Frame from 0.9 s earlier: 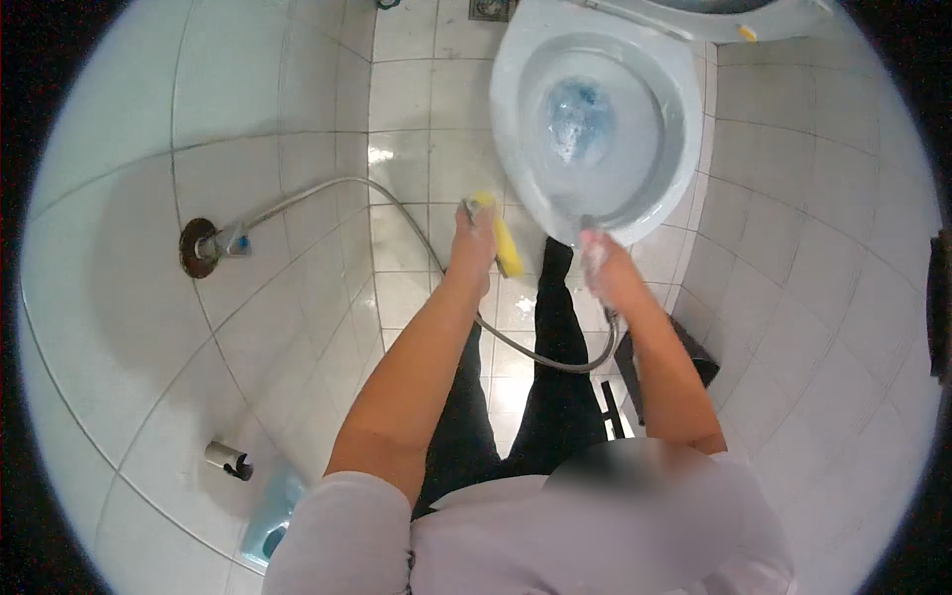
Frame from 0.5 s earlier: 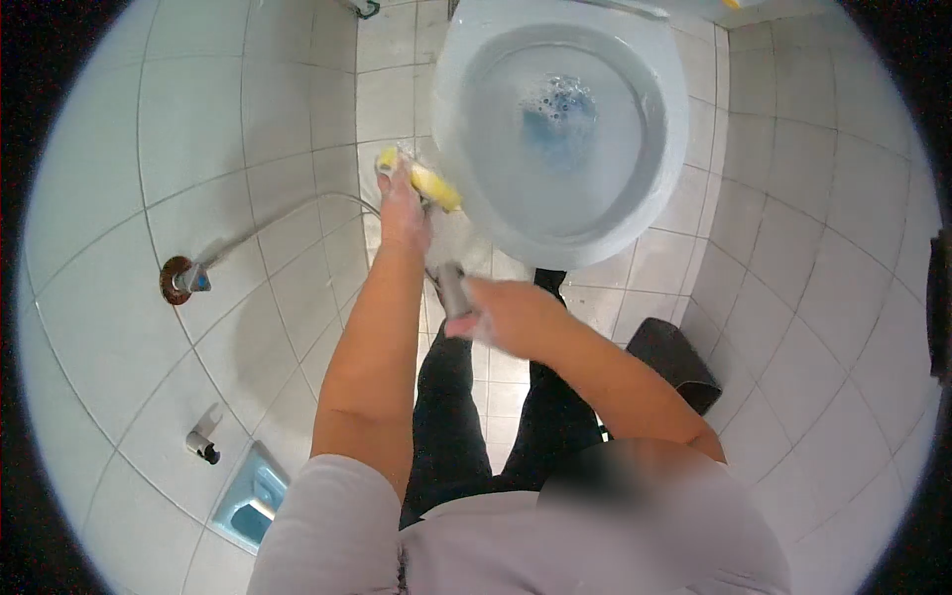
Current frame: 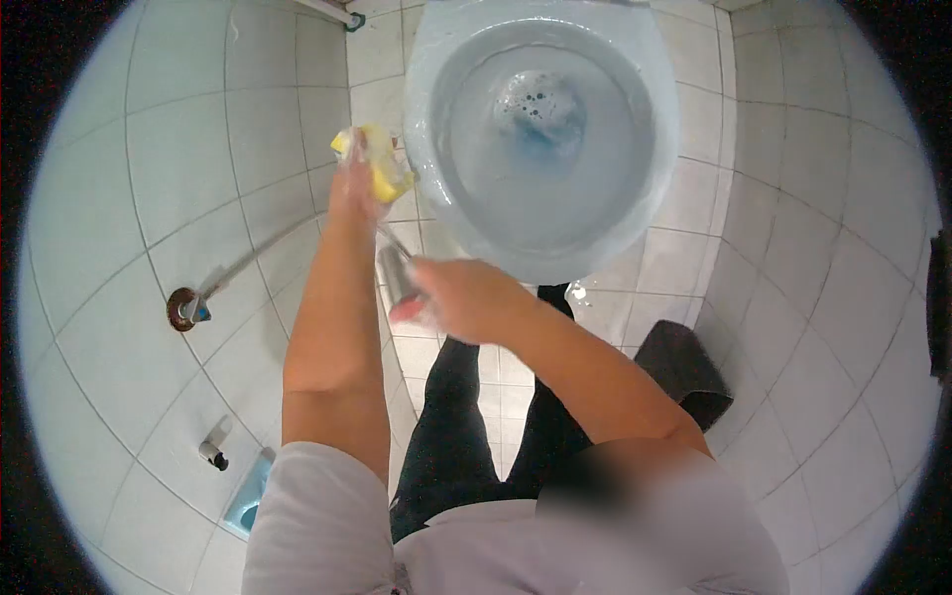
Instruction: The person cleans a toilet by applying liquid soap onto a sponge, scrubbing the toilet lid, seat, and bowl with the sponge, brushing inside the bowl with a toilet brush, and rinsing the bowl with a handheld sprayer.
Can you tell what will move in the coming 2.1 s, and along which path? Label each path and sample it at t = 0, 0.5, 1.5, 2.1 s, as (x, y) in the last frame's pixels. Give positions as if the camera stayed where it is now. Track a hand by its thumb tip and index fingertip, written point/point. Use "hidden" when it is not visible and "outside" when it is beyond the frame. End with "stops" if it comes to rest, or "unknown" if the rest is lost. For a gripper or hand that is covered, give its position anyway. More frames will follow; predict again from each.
yellow sponge: (378, 164) (403, 147) (391, 144) (302, 273)
handheld sprayer with metal hose: (399, 277) (454, 163) (406, 214) (384, 145)
left hand: (362, 127)/(379, 131) (420, 117)/(386, 105) (389, 115)/(365, 108) (282, 255)/(289, 251)
right hand: (407, 301)/(435, 277) (450, 186)/(474, 172) (392, 243)/(412, 201) (372, 156)/(376, 154)

